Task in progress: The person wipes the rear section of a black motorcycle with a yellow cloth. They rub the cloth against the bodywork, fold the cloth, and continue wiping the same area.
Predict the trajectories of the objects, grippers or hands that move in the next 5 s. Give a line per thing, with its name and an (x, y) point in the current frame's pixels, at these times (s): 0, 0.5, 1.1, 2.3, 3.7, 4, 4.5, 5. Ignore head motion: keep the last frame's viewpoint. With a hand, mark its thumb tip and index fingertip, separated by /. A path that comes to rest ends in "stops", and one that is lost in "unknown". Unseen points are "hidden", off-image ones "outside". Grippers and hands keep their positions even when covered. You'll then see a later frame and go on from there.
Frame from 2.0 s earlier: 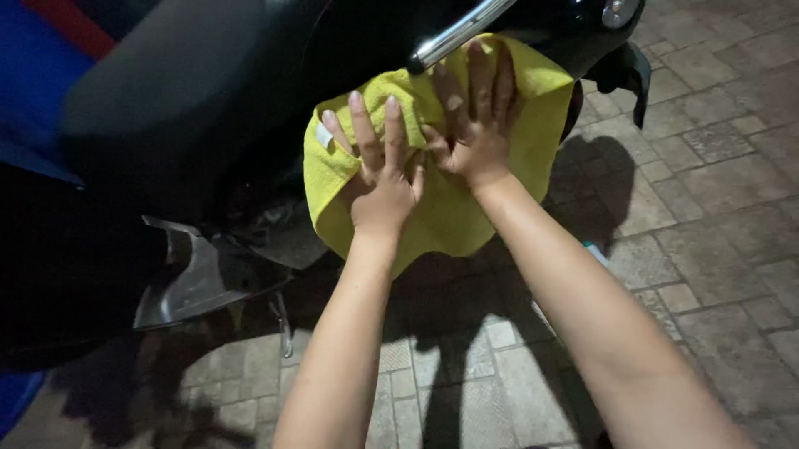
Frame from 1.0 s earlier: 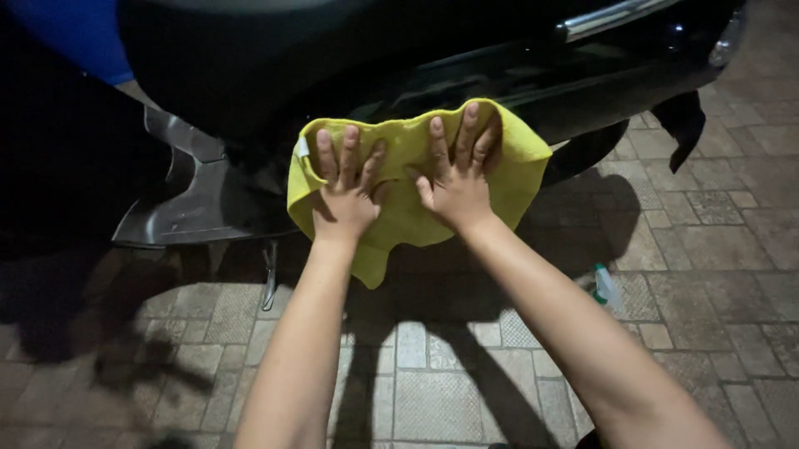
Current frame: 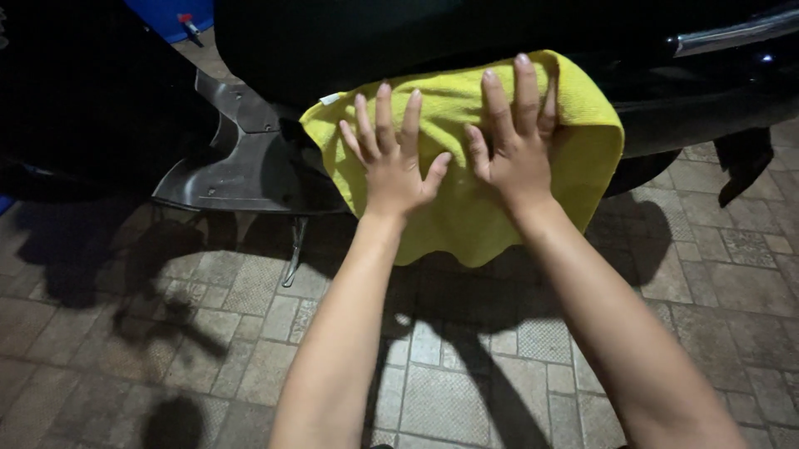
yellow cloth: (459, 156) (525, 149) (460, 175) (468, 138) (433, 172) (429, 166) (475, 148) (523, 144)
left hand: (452, 153)/(417, 96) (525, 153)/(518, 101) (451, 171)/(445, 133) (458, 127)/(423, 80) (427, 158)/(391, 122) (418, 151)/(377, 112) (460, 125)/(424, 85) (525, 127)/(506, 88)
right hand: (466, 125)/(484, 76) (544, 120)/(586, 73) (472, 161)/(507, 117) (464, 125)/(495, 67) (427, 158)/(448, 107) (419, 146)/(435, 101) (462, 126)/(484, 72) (530, 125)/(581, 74)

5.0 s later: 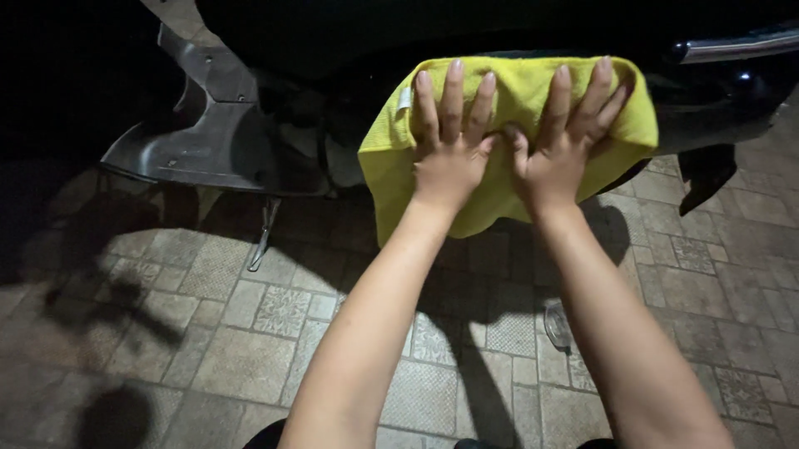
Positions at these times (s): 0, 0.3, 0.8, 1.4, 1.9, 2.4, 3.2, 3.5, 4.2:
yellow cloth: (502, 141) (480, 162) (413, 184) (408, 158) (461, 140) (502, 139) (411, 168) (414, 156) (502, 133)
left hand: (503, 124)/(490, 81) (482, 154)/(481, 114) (408, 164)/(390, 134) (386, 137)/(354, 97) (436, 120)/(429, 67) (490, 126)/(501, 77) (400, 150)/(367, 113) (378, 134)/(354, 89) (485, 116)/(477, 61)
right hand: (510, 122)/(565, 75) (483, 144)/(539, 99) (407, 167)/(421, 121) (391, 135)/(401, 89) (456, 112)/(493, 57) (514, 122)/(569, 69) (403, 153)/(423, 105) (395, 134)/(415, 79) (500, 109)/(552, 55)

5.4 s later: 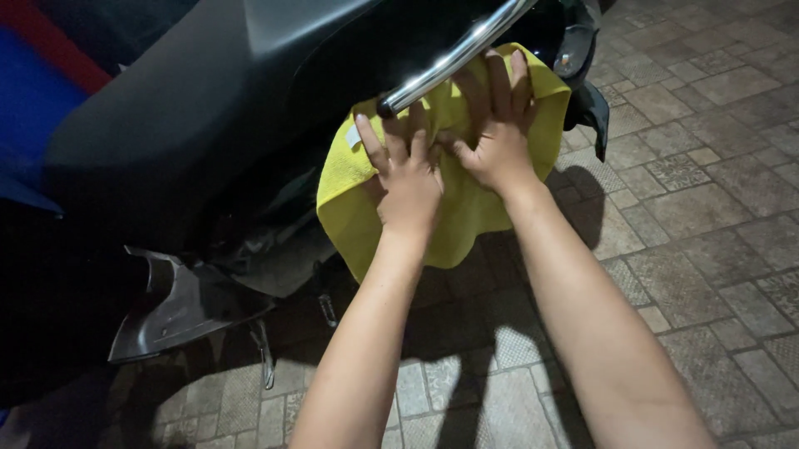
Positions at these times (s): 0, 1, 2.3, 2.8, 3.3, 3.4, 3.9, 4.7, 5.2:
yellow cloth: (447, 162) (476, 157) (448, 163) (479, 154) (454, 187) (444, 196) (418, 195) (472, 159) (473, 171)
left hand: (435, 165)/(429, 134) (492, 131)/(478, 88) (435, 152)/(416, 118) (471, 157)/(472, 118) (458, 179)/(476, 162) (442, 189)/(459, 170) (400, 184)/(385, 144) (458, 169)/(446, 135) (471, 166)/(471, 125)
right hand: (437, 133)/(456, 68) (495, 115)/(539, 68) (447, 124)/(467, 69) (495, 110)/(531, 63) (464, 154)/(510, 108) (454, 165)/(489, 120) (412, 168)/(439, 110) (474, 111)/(492, 60) (482, 134)/(528, 92)

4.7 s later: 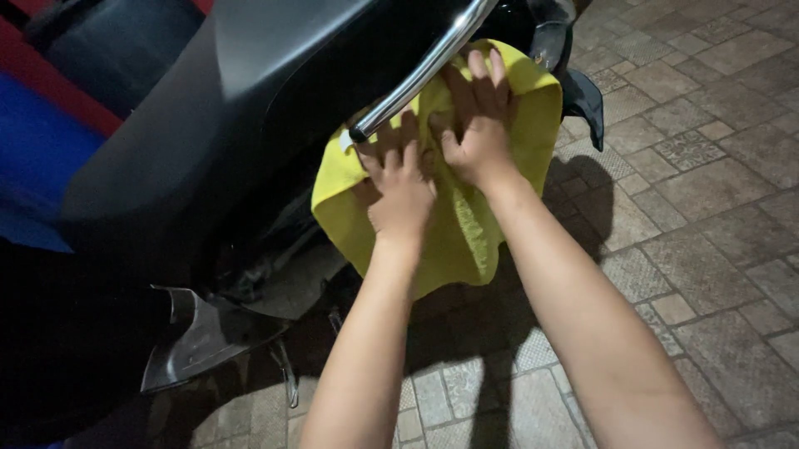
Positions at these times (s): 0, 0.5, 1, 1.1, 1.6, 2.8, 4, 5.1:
yellow cloth: (441, 166) (440, 179) (399, 205) (396, 204) (418, 182) (409, 207) (460, 172) (418, 180)
left hand: (429, 177)/(414, 144) (440, 173)/(433, 132) (393, 205)/(367, 170) (384, 200)/(354, 165) (397, 171)/(375, 144) (403, 201)/(381, 165) (447, 162)/(447, 121) (401, 180)/(375, 149)
right hand: (434, 118)/(445, 65) (446, 140)/(483, 92) (390, 188)/(427, 126) (378, 193)/(414, 126) (412, 144)/(433, 89) (400, 180)/(437, 124) (464, 128)/(496, 79) (408, 155)/(423, 90)

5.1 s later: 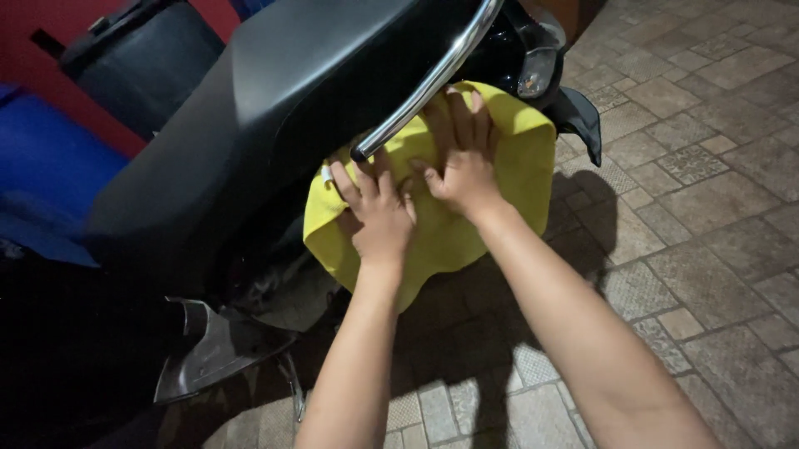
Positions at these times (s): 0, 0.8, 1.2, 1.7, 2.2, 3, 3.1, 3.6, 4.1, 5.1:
yellow cloth: (427, 190) (457, 178) (424, 208) (414, 197) (439, 174) (449, 185) (437, 197) (428, 184) (455, 171) (420, 206)
left hand: (410, 190)/(383, 159) (455, 172)/(448, 133) (412, 210)/(403, 177) (393, 197)/(364, 157) (423, 173)/(400, 136) (440, 183)/(438, 142) (433, 194)/(427, 158) (419, 183)/(394, 149) (445, 164)/(427, 163) (414, 196)/(391, 160)
right hand: (416, 165)/(430, 100) (455, 139)/(490, 88) (413, 185)/(446, 128) (390, 177)/(416, 122) (427, 136)/(442, 84) (449, 151)/(489, 99) (438, 166)/(476, 114) (419, 165)/(439, 98) (446, 124)/(469, 78) (406, 191)/(431, 127)

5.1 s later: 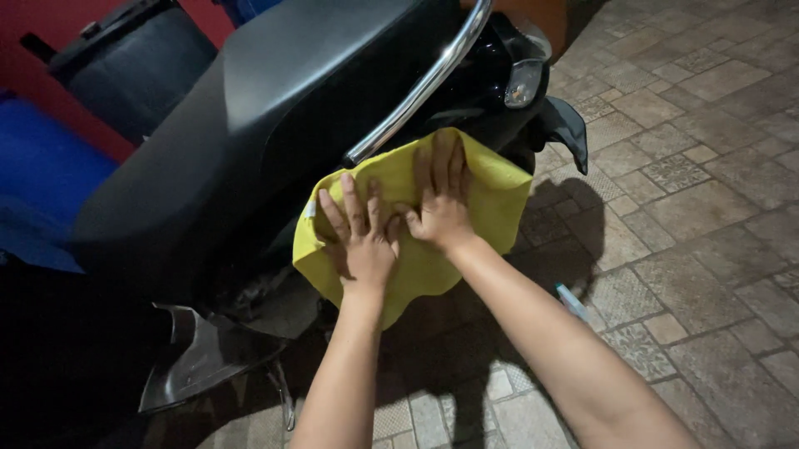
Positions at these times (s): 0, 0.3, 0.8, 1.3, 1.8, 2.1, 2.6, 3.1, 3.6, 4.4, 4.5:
yellow cloth: (408, 222) (411, 207) (458, 184) (453, 200) (415, 224) (427, 201) (453, 184) (445, 198) (411, 222) (445, 188) (440, 193)
left hand: (403, 212)/(379, 178) (399, 201)/(375, 170) (449, 187)/(432, 157) (453, 196)/(458, 160) (404, 220)/(384, 184) (410, 203)/(388, 163) (443, 180)/(425, 146) (438, 206)/(440, 168) (386, 223)/(361, 192) (440, 186)/(420, 163) (436, 183)/(417, 150)
right hand: (395, 207)/(419, 146) (399, 192)/(409, 134) (460, 148)/(466, 95) (447, 166)/(480, 120) (402, 204)/(430, 147) (413, 178)/(429, 121) (447, 139)/(464, 94) (448, 177)/(480, 124) (389, 204)/(395, 146) (439, 151)/(451, 107) (436, 159)/(452, 114)

